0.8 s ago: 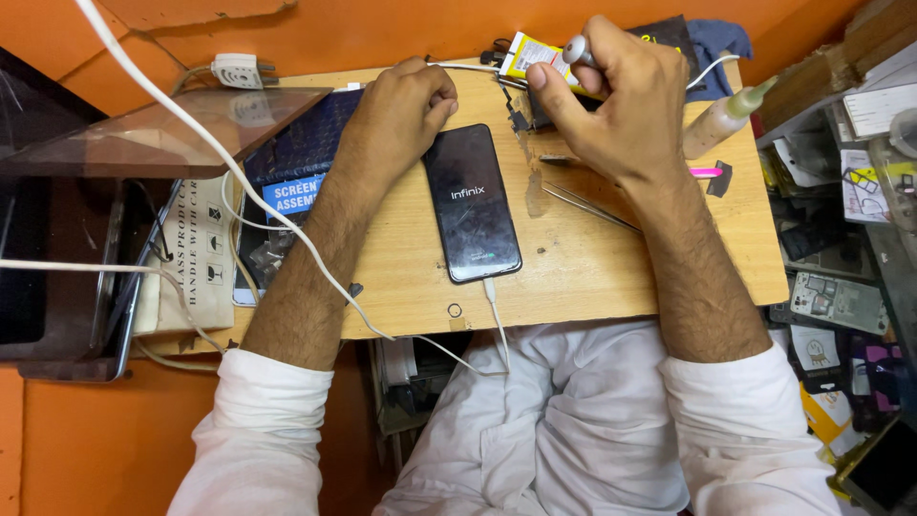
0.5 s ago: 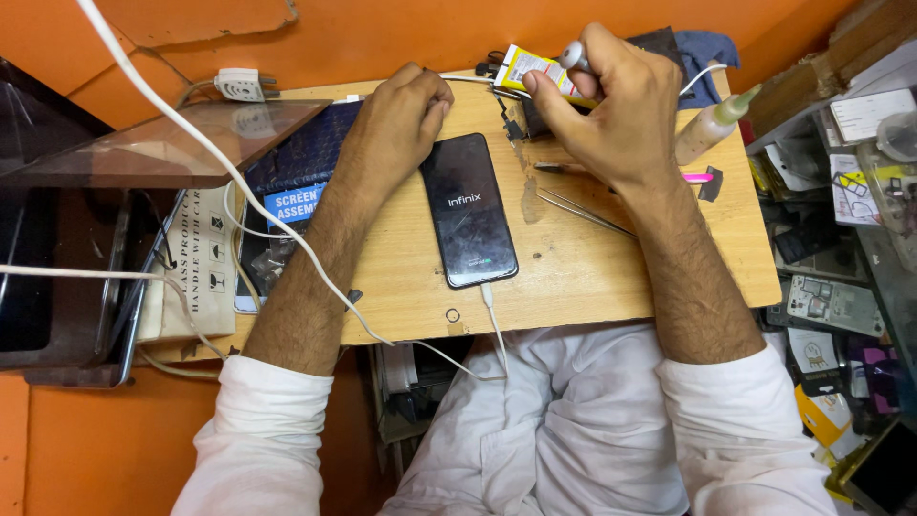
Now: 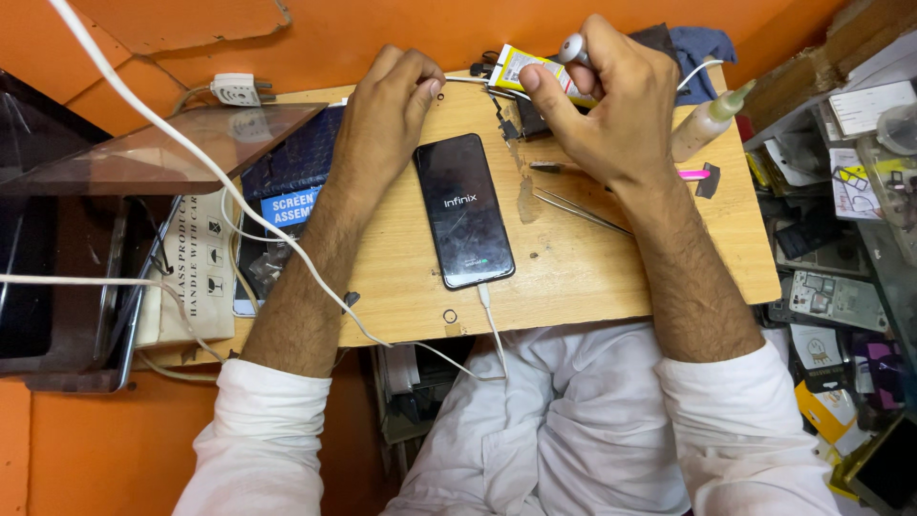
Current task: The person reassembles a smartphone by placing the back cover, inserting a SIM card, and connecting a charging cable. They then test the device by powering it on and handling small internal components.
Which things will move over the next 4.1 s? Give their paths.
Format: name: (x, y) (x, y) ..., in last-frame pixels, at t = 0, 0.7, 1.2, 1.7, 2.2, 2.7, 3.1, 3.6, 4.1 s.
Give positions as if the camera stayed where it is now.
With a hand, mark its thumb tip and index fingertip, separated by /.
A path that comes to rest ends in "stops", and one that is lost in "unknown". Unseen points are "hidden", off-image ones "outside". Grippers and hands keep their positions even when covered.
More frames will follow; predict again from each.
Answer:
small silver precision screwdriver: (576, 52) (507, 111) (507, 180) (519, 117) hidden hidden hidden hidden hidden
left hand: (437, 85)/(431, 84) (444, 105)/(442, 93) (444, 109)/(443, 98) (444, 103)/(441, 97) (440, 100)/(444, 95) (431, 105)/(433, 97) (441, 105)/(440, 95) (455, 131)/(449, 130) (425, 95)/(421, 116)
right hand: (541, 64)/(584, 83) (520, 91)/(529, 98) (509, 182)/(514, 162) (515, 121)/(508, 102) (509, 144)/(509, 123) (490, 133)/(497, 119) (495, 130)/(510, 126) (514, 135)/(542, 139) (516, 132)/(546, 149)

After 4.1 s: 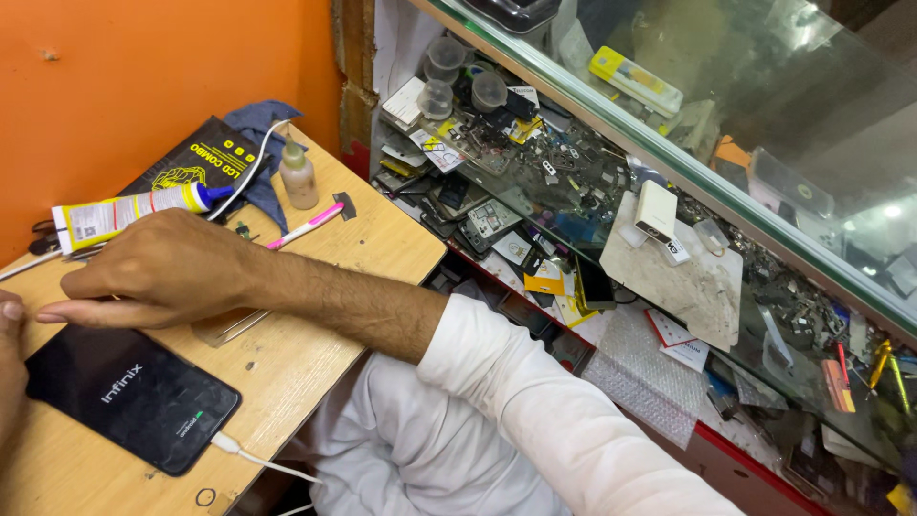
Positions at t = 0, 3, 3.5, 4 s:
left hand: (8, 313)/(28, 333) outside outside outside

